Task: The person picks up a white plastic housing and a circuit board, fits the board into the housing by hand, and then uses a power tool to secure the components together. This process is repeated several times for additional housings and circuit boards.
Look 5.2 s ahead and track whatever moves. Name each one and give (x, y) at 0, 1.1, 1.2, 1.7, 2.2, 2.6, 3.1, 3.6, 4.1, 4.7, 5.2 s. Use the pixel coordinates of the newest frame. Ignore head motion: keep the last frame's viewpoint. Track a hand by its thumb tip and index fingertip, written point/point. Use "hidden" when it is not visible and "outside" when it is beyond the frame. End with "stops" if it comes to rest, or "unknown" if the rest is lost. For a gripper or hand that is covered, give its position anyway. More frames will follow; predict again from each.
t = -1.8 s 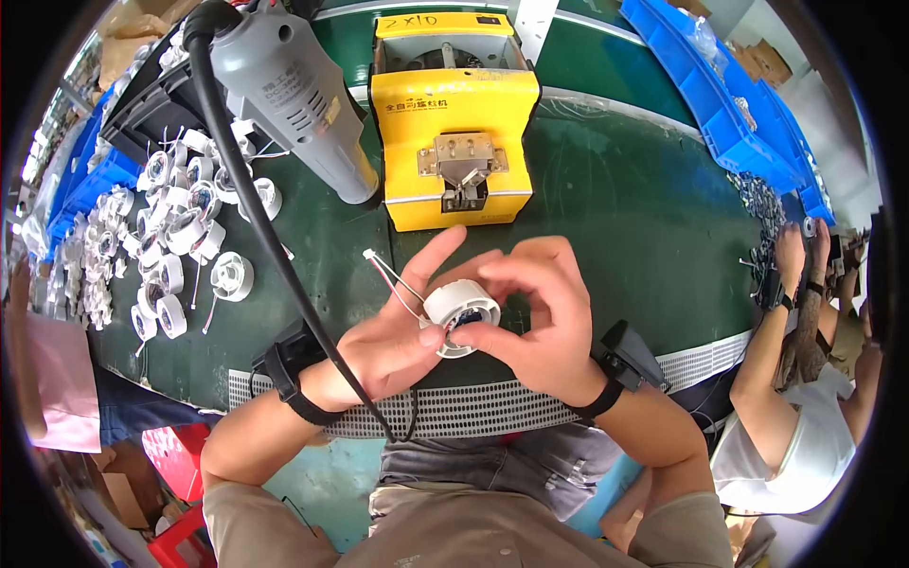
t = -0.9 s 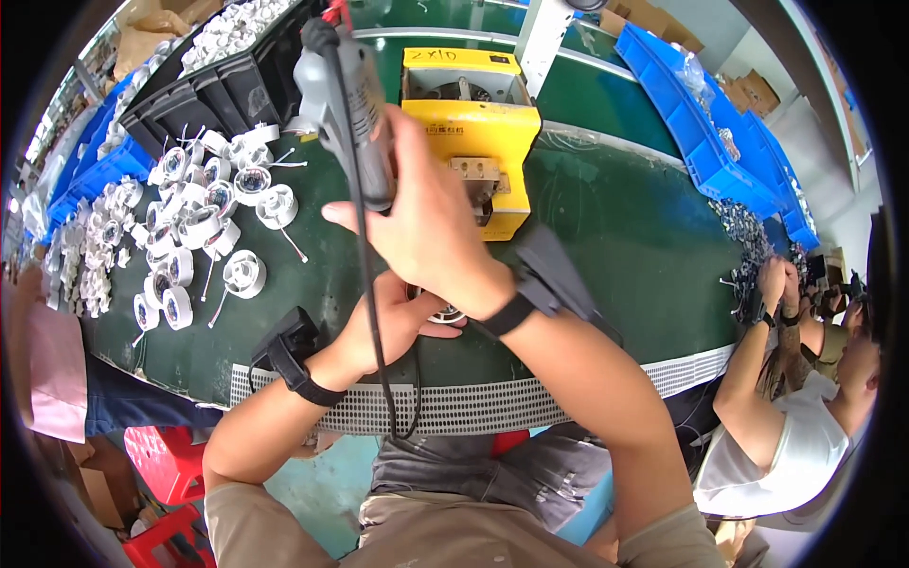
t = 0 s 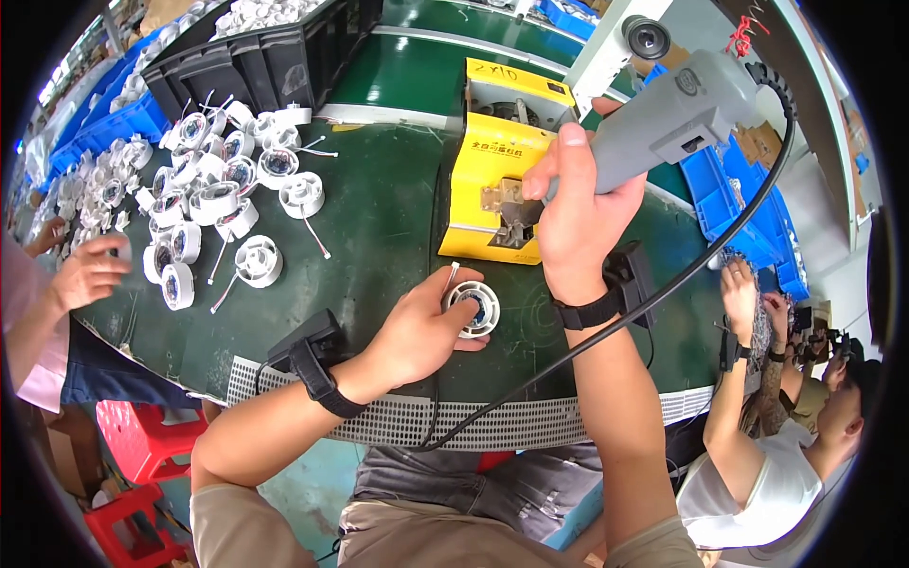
grey electric screwdriver: (656, 128) (631, 219) (627, 220) (617, 216) (608, 223) (535, 189) (442, 147) stops
white round plastic housing: (472, 310) (471, 308) (472, 308) (472, 307) (466, 306) (324, 203) (303, 200) (283, 198) (264, 196) stops
white round plastic housing: hidden (697, 247) (697, 247) (697, 247) (697, 247) (697, 247) (699, 239) (686, 244) (546, 307) (503, 309) (504, 317)
left hand: (474, 302)/(481, 283) (475, 298)/(483, 286) (475, 298)/(483, 287) (478, 297)/(486, 286) (476, 291)/(484, 282) (334, 229)/(337, 183) (377, 242)/(378, 232) (431, 286)/(434, 282) (531, 323)/(545, 279) (514, 351)/(520, 293) (500, 292)/(514, 282)
right hand: (573, 126)/(590, 104) (541, 234)/(557, 181) (541, 236)/(556, 183) (537, 232)/(548, 184) (499, 254)/(522, 200) (560, 288)/(568, 189) (679, 247)/(698, 245) (674, 245)/(697, 240) (518, 343)/(555, 261) (533, 314)/(517, 314) (546, 304)/(535, 295)

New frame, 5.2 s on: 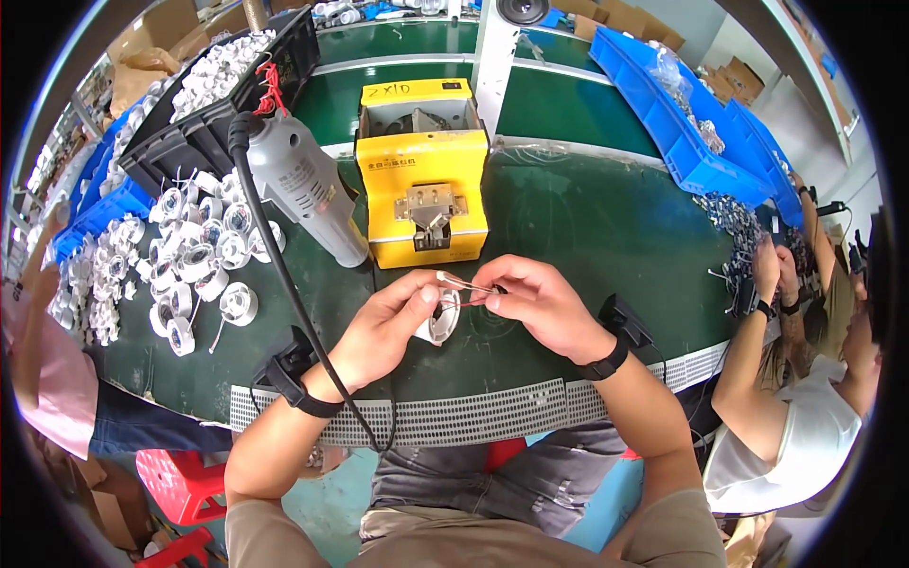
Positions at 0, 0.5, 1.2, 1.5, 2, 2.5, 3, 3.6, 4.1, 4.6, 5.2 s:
grey electric screwdriver: (305, 187) (305, 187) (305, 187) (305, 187) (305, 187) (305, 187) (305, 187) (463, 129) (481, 115) (491, 137) (480, 186)
white round plastic housing: (439, 315) (442, 315) (440, 308) (438, 299) (450, 310) (456, 312) (451, 310) (443, 298) (442, 295) (438, 291) (434, 291)
small blue circuit board with wires: (496, 291) (500, 298) (505, 309) (489, 311) (466, 313) (462, 318) (456, 307) (452, 297) (451, 293) (447, 289) (445, 289)
left hand: (435, 293)/(457, 280) (418, 275)/(445, 265) (420, 283)/(450, 279) (420, 287)/(442, 260) (442, 311)/(465, 270) (448, 323)/(455, 253) (455, 311)/(456, 270) (445, 295)/(458, 272) (444, 289)/(451, 264) (441, 286)/(452, 264) (438, 282)/(451, 265)
right hand: (490, 295)/(479, 289) (464, 344)/(473, 340) (477, 307)/(482, 287) (471, 326)/(476, 306) (476, 318)/(471, 296) (468, 313)/(479, 267) (473, 263)/(470, 235) (412, 171)/(449, 93) (461, 120)/(476, 82) (477, 154)/(482, 115) (461, 219)/(469, 163)

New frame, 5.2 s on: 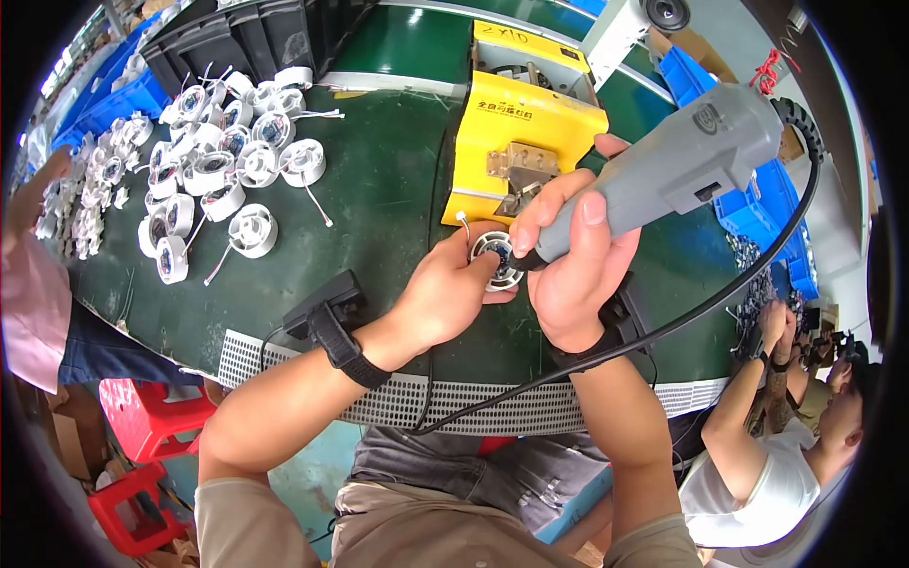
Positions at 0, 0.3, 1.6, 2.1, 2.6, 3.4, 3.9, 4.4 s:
grey electric screwdriver: (656, 173) (649, 171) (578, 159) (442, 92) stops
white round plastic housing: (497, 261) (496, 260) (314, 164) (302, 171) (291, 177) stops
white round plastic housing: hidden hidden (790, 263) (790, 263) (698, 243) (565, 288) (523, 278) (531, 289)
left hand: (497, 251)/(509, 236) (497, 251)/(508, 238) (326, 190)/(335, 154) (304, 185)/(306, 140) (416, 285)/(408, 278) (485, 241)/(516, 262) (456, 220)/(497, 248) (474, 231)/(512, 249)
right hand: (591, 195)/(595, 138) (581, 196)/(591, 139) (520, 202)/(565, 152) (637, 171)/(664, 154) (671, 228)/(689, 213) (542, 269)/(555, 191) (527, 274)/(523, 287) (506, 284)/(511, 296)

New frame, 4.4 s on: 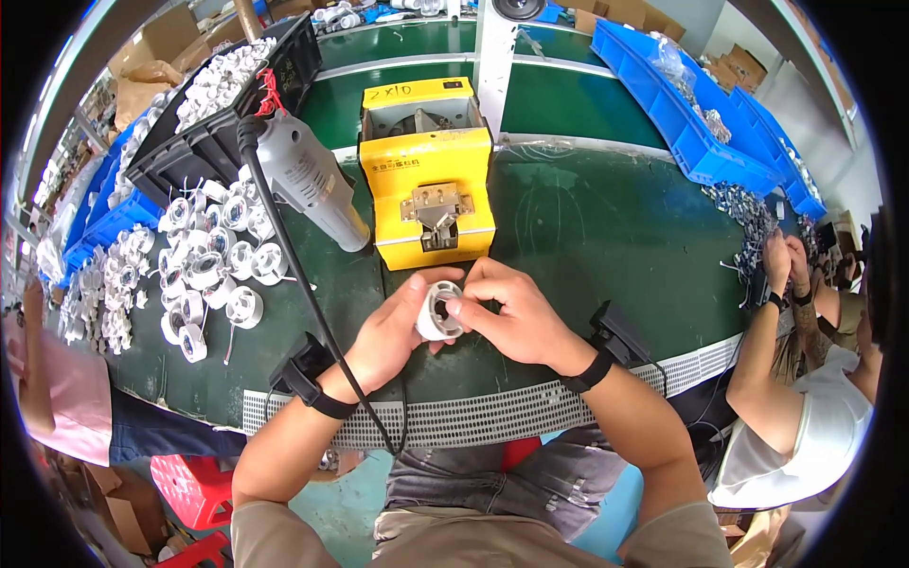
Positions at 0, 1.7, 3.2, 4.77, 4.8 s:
grey electric screwdriver: (310, 182) (310, 182) (491, 102) (470, 192) (472, 191)
left hand: (412, 272)/(458, 276) (452, 306)/(452, 261) (447, 292)/(454, 270) (441, 287)/(455, 274) (441, 287)/(454, 272)
right hand: (453, 310)/(465, 318) (461, 296)/(458, 266) (456, 116)/(478, 77) (448, 217)/(464, 161) (447, 217)/(462, 162)

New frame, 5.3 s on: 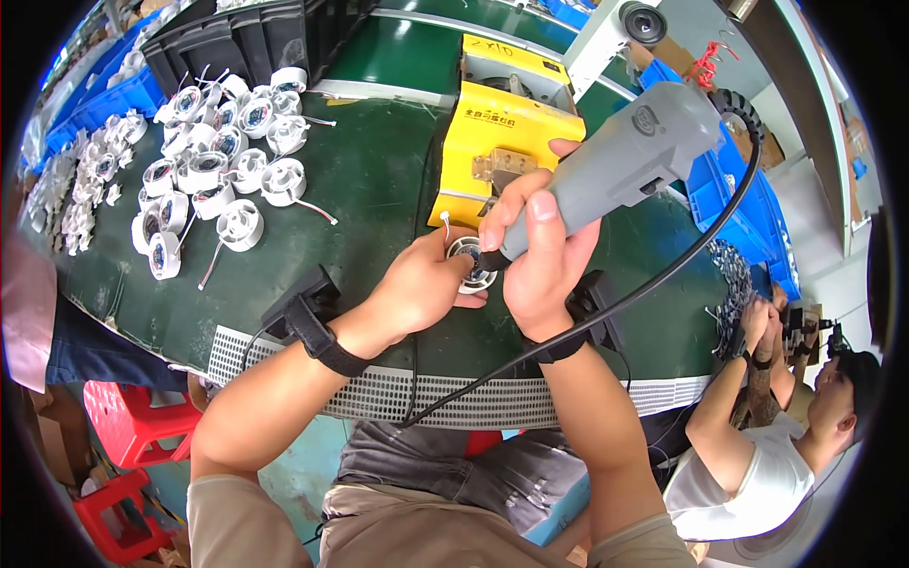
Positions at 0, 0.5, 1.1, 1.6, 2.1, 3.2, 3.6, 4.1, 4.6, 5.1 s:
grey electric screwdriver: (608, 170) (592, 166) (477, 133) (424, 79) stops
white round plastic housing: (472, 264) (462, 263) (318, 152) stops
white round plastic housing: hidden hidden (734, 243) (672, 222) (536, 323) (516, 280) (522, 281) (531, 253) (545, 248) (533, 274)
small blue circuit board with wires: hidden hidden hidden (647, 245) hidden hidden hidden (546, 257) (532, 269) (504, 285)
left hand: (471, 256)/(481, 245) (466, 256)/(475, 243) (304, 187)/(298, 132) (382, 249)/(391, 252) (478, 292)/(502, 298) (467, 245)/(491, 244) (473, 260)/(498, 238) (458, 237)/(483, 214) (465, 242)/(487, 199) (480, 281)/(516, 229)
right hand: (540, 191)/(552, 145) (530, 195)/(539, 148) (518, 201)/(528, 137) (657, 219)/(686, 211) (509, 354)/(503, 247) (504, 313)/(501, 309) (510, 294)/(507, 294) (530, 272)/(536, 248) (527, 283)/(523, 262) (513, 291)/(517, 269)

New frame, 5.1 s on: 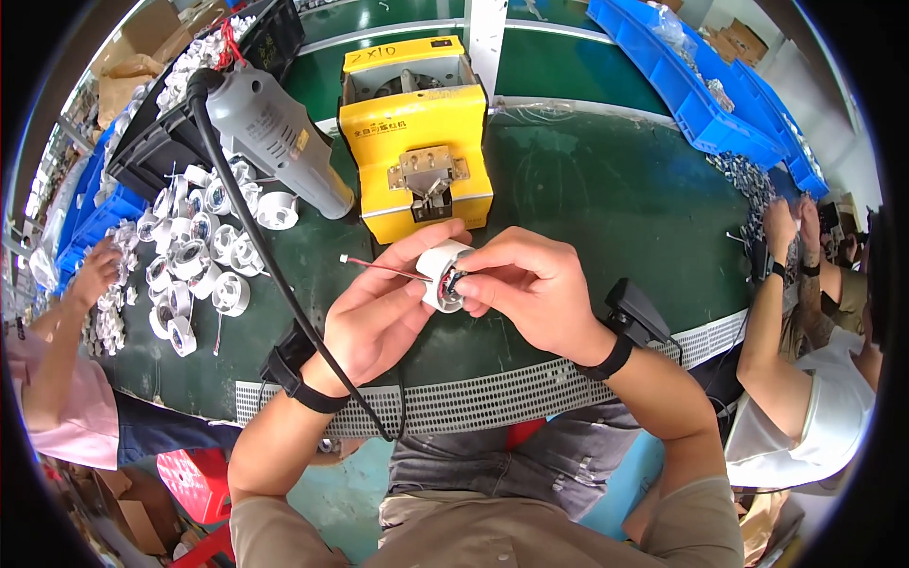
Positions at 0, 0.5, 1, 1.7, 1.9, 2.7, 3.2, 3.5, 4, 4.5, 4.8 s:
grey electric screwdriver: (277, 139) (277, 139) (277, 139) (497, 53) (493, 53) (507, 125) (493, 126) (501, 128) (420, 144) (382, 154) (382, 154)
white round plastic housing: (447, 275) (451, 283) (434, 275) (424, 269) (426, 266) (420, 265) (421, 265) (422, 267) (289, 240) (239, 197) (239, 197)
white round plastic housing: hidden hidden hidden hidden hidden (686, 157) (686, 157) (686, 157) (686, 157) (696, 159) (587, 185)
small blue circuit board with wires: (456, 284) (461, 287) (446, 272) (434, 267) (435, 264) (429, 262) (428, 262) (428, 264) hidden hidden hidden
left hand: (423, 289)/(450, 225) (447, 311)/(460, 222) (440, 268)/(446, 237) (429, 265)/(435, 241) (428, 261)/(436, 239) (423, 257)/(433, 243) (422, 256)/(435, 242) (422, 257)/(434, 243) (287, 248)/(274, 217) (341, 249)/(332, 255) (447, 331)/(445, 300)
right hand: (470, 287)/(464, 264) (469, 287)/(475, 239) (391, 206)/(411, 150) (501, 35)/(469, 20) (476, 44)/(456, 31) (466, 171)/(445, 115) (434, 183)/(421, 131) (446, 193)/(420, 138) (519, 154)/(505, 108) (678, 153)/(704, 150) (573, 216)/(595, 159)

